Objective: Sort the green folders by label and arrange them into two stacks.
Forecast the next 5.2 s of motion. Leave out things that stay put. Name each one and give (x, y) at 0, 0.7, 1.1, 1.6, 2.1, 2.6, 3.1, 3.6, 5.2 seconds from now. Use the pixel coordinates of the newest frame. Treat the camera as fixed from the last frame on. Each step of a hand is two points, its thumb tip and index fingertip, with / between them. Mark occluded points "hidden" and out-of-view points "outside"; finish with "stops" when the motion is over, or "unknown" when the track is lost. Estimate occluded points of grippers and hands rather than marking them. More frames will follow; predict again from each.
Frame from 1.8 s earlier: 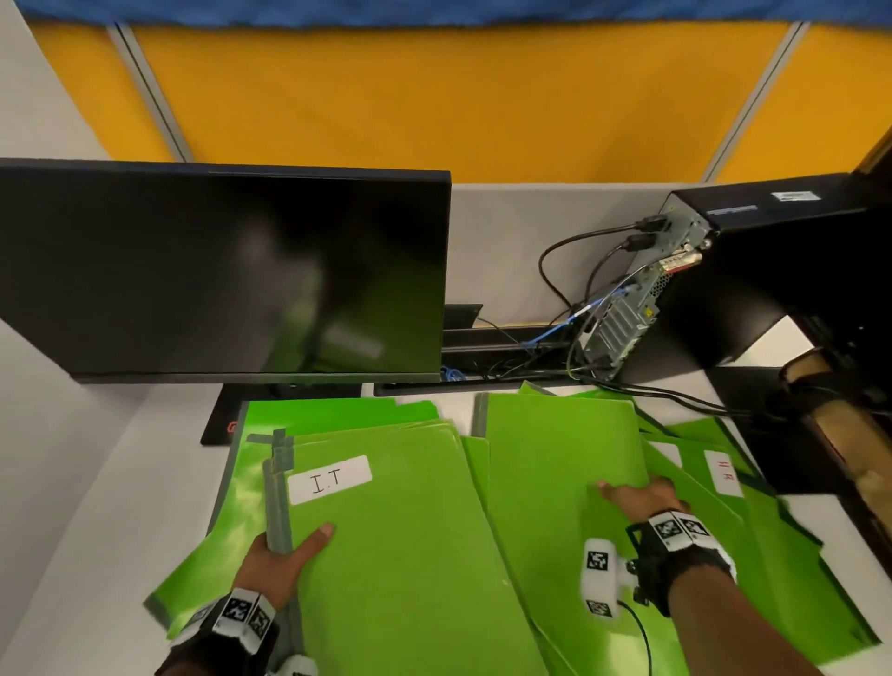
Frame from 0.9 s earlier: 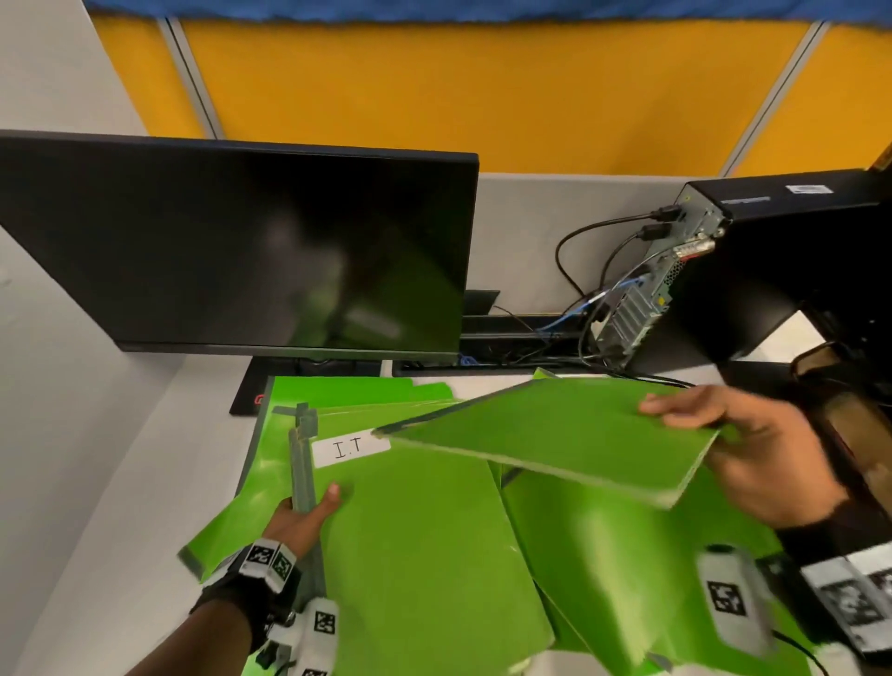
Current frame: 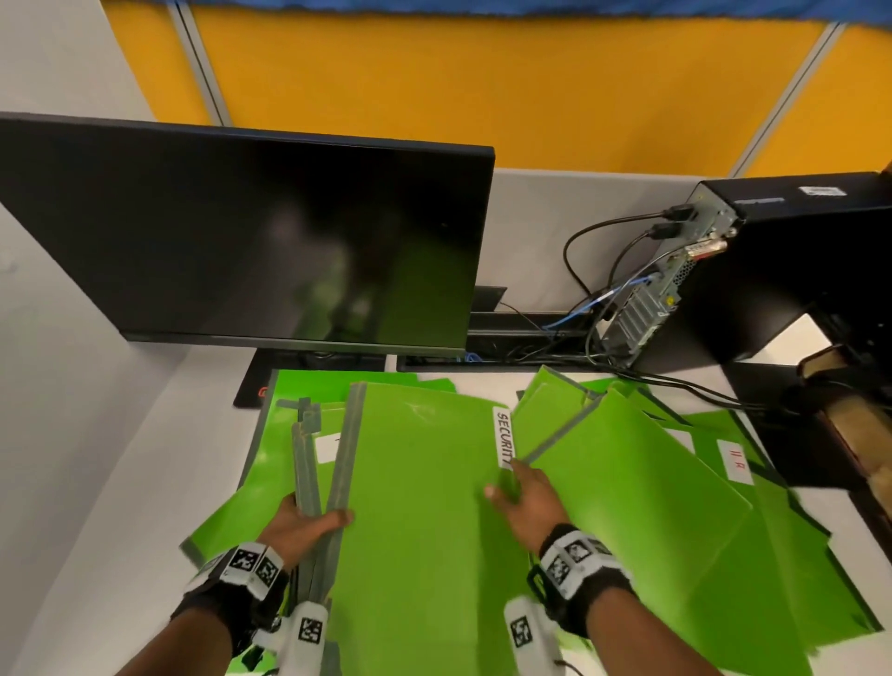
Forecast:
stack of green folders including the I.T folder: (397, 544) (410, 519) (402, 509) (398, 506) (405, 511) (406, 512) (405, 510) (402, 508) (400, 500)
green folder labeled SECURITY: (425, 537) (423, 521) (413, 511) (410, 509) (415, 514) (415, 514) (414, 512) (411, 510) (406, 501)
green folder with gray spine: (634, 502) (628, 515) (619, 531) (675, 515) (671, 559) (664, 550) (634, 547) (670, 522) (705, 460)
green folder with gray spine: hidden hidden hidden (847, 554) (847, 554) (757, 532) (750, 536) (815, 484) outside
left hand: (361, 512)/(316, 497) (363, 504)/(313, 503) (363, 502)/(305, 504) (354, 502)/(293, 504) (356, 504)/(295, 507) (357, 505)/(294, 506) (355, 509)/(295, 509) (358, 506)/(293, 504) (363, 506)/(299, 499)
right hand: (492, 498)/(505, 465) (565, 478)/(578, 434) (698, 560)/(729, 491) (798, 494)/(792, 498) (746, 509)/(801, 496) (720, 564)/(810, 571) (688, 560)/(769, 565) (700, 504)/(723, 489) (769, 434)/(771, 399)

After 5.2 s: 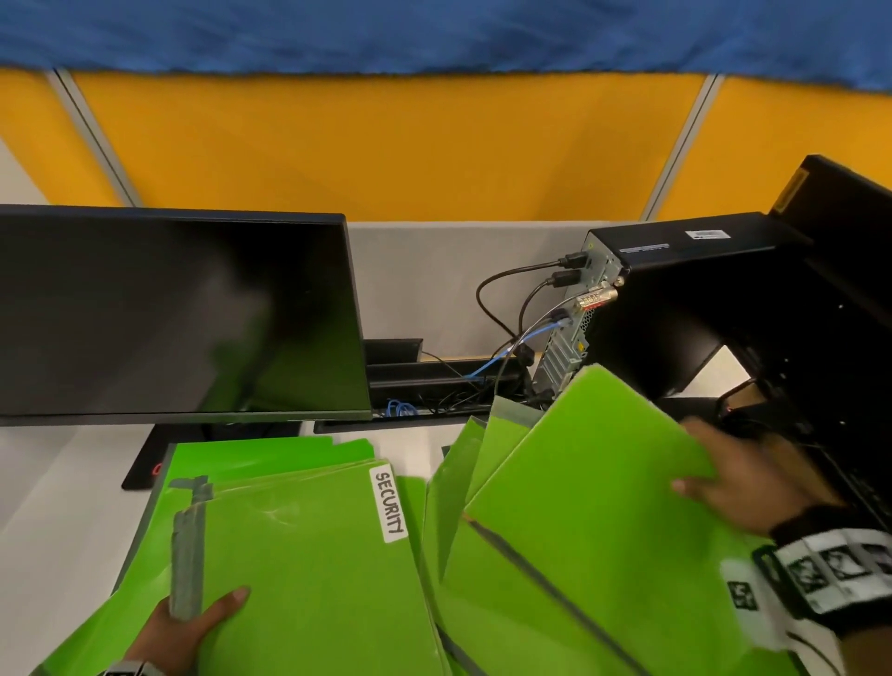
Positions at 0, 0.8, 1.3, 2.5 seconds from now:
stack of green folders including the I.T folder: (307, 585) (283, 612) (266, 631) (288, 625)
green folder with gray spine: (613, 523) (223, 622) (259, 651) (384, 602)
green folder with gray spine: hidden (325, 573) (221, 621) (229, 631)
right hand: (675, 490)/(670, 454) (224, 508)/(169, 521) (225, 635)/(172, 640) (426, 562)/(439, 521)

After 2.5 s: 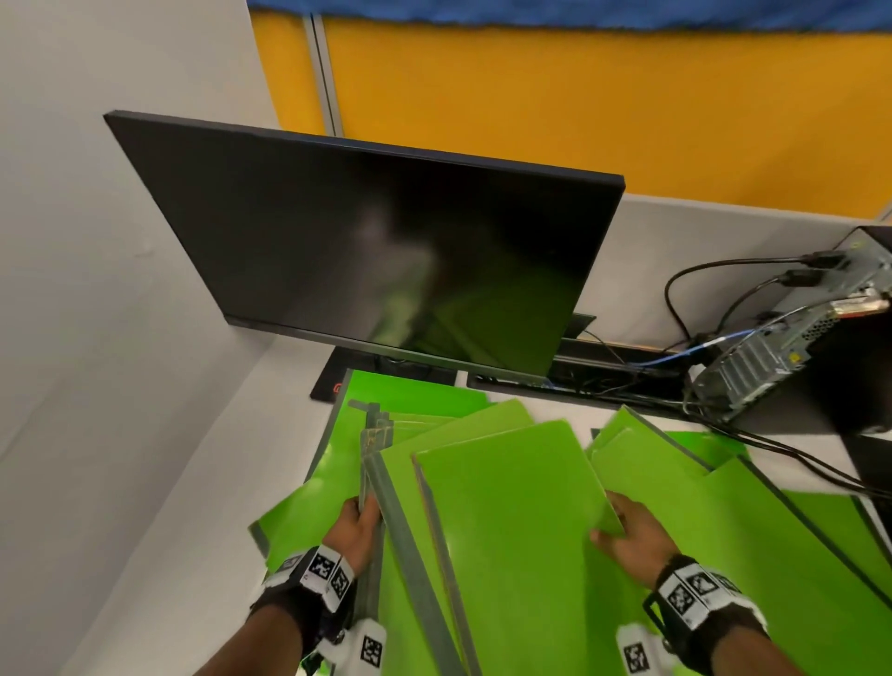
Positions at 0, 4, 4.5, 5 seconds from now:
light green folders with gray spines: (760, 571) (783, 621) (748, 588) hidden
right hand: (580, 534)/(589, 498) (815, 578)/(830, 560) (811, 590)/(824, 585) unknown

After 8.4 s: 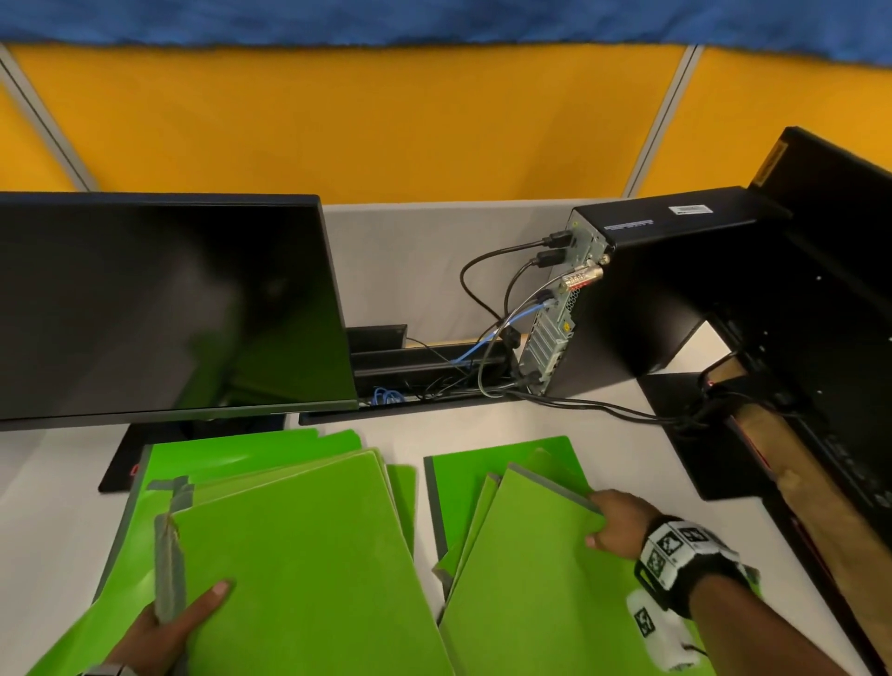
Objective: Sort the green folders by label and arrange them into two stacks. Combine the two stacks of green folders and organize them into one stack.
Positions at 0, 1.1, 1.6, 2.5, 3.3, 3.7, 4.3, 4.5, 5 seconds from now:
stack of green folders including the I.T folder: hidden (297, 575) (273, 602) (268, 581) (275, 586) (304, 576) (431, 584) (443, 586) (447, 601)
light green folders with gray spines: (557, 592) (305, 572) (280, 599) (275, 578) (282, 584) (311, 576) (431, 584) (443, 586) hidden
glossy green folder with gray spine: hidden (553, 530) (553, 530) (553, 530) (573, 544) (586, 558) (520, 564) (500, 569) (465, 592)

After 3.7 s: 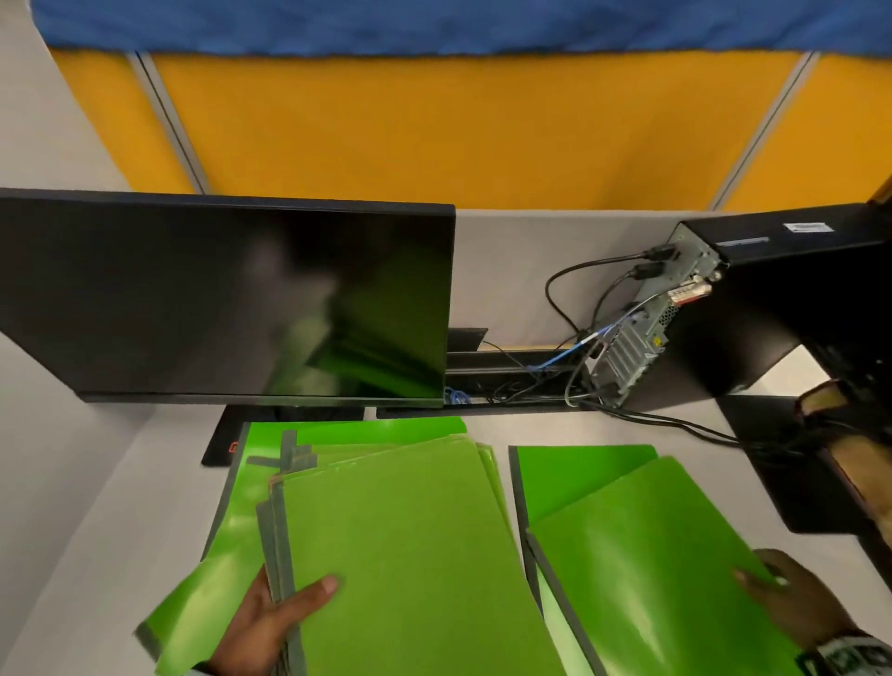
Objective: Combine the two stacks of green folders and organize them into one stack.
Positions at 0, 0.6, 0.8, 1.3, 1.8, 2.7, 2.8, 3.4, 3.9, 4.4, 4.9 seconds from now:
stack of green folders including the I.T folder: (404, 565) (528, 587) (534, 590) (527, 604) (532, 608) (537, 592) (531, 589) (535, 606) (543, 602) (546, 582) (548, 577)
light green folders with gray spines: (411, 565) (528, 587) (534, 590) hidden hidden hidden hidden hidden hidden hidden hidden
glossy green folder with gray spine: (662, 578) (601, 577) (577, 579) (538, 598) (539, 608) (544, 591) (538, 587) (542, 605) (550, 600) (553, 580) (556, 575)
green folder with gray spine and small white patch: hidden (370, 591) (370, 591) (370, 591) (370, 591) (370, 591) (370, 591) (359, 608) (341, 608) (317, 563) (300, 579)
left hand: (344, 590)/(322, 531) (480, 564)/(444, 518) (476, 531)/(420, 508) (466, 516)/(430, 529) (488, 537)/(414, 516) (462, 549)/(425, 529) (462, 536)/(420, 524) (352, 529)/(287, 513) (337, 554)/(302, 542) (285, 484)/(255, 464) (245, 536)/(228, 482)
right hand: (742, 595)/(742, 571) (673, 561)/(686, 514) (653, 552)/(655, 510) (612, 571)/(621, 550) (585, 549)/(615, 537) (589, 551)/(620, 539) (581, 543)/(618, 534) (575, 522)/(615, 547) (580, 526)/(620, 551) (591, 521)/(628, 569) (585, 523)/(631, 565)

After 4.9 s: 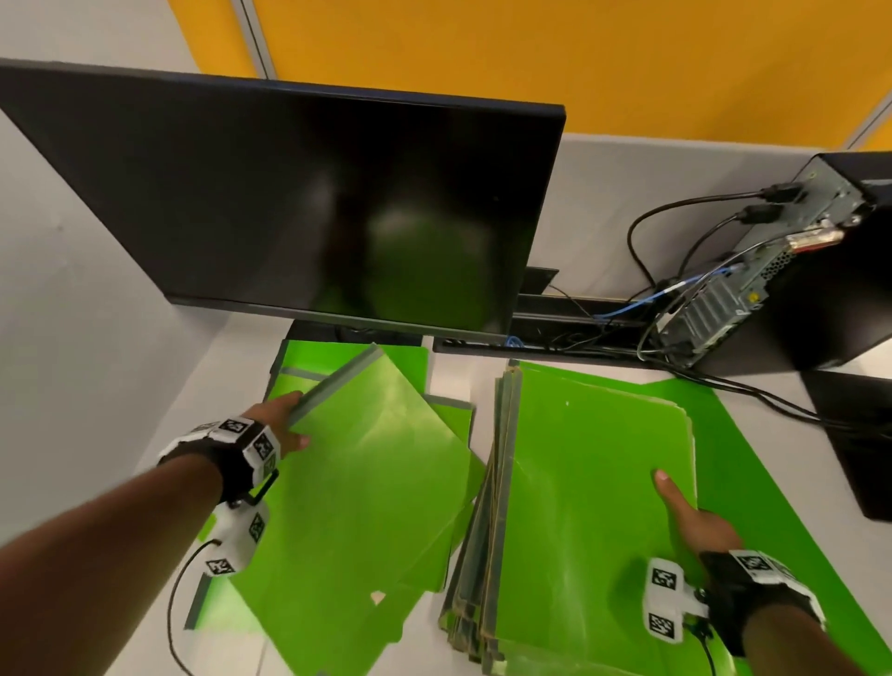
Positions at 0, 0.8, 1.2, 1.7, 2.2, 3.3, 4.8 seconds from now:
stack of green folders including the I.T folder: (596, 518) (587, 520) (594, 517) (595, 517) (597, 514) (595, 610) (600, 535)
glossy green folder with gray spine: (604, 518) (594, 521) (601, 517) (602, 518) (604, 514) (617, 620) hidden
green folder with gray spine and small white patch: (362, 481) (367, 481) (355, 526) (334, 548) (337, 495) (624, 443) (615, 510)
green folder with gray spine: (369, 488) (366, 487) (353, 529) (332, 550) (336, 496) (598, 438) (597, 509)
large bright green folder: (334, 361) (334, 361) (334, 361) (352, 387) (389, 392) stops
left hand: (308, 441)/(294, 391) (382, 437)/(382, 387) (349, 493)/(383, 414) (332, 491)/(365, 424) (360, 413)/(353, 405) (502, 335)/(508, 322) (514, 458)/(482, 418)
right hand: (648, 471)/(683, 522) (650, 455)/(684, 504) (650, 452)/(681, 506) (651, 458)/(678, 510) (653, 454)/(673, 513) (672, 505)/(671, 521) (695, 468)/(677, 496)

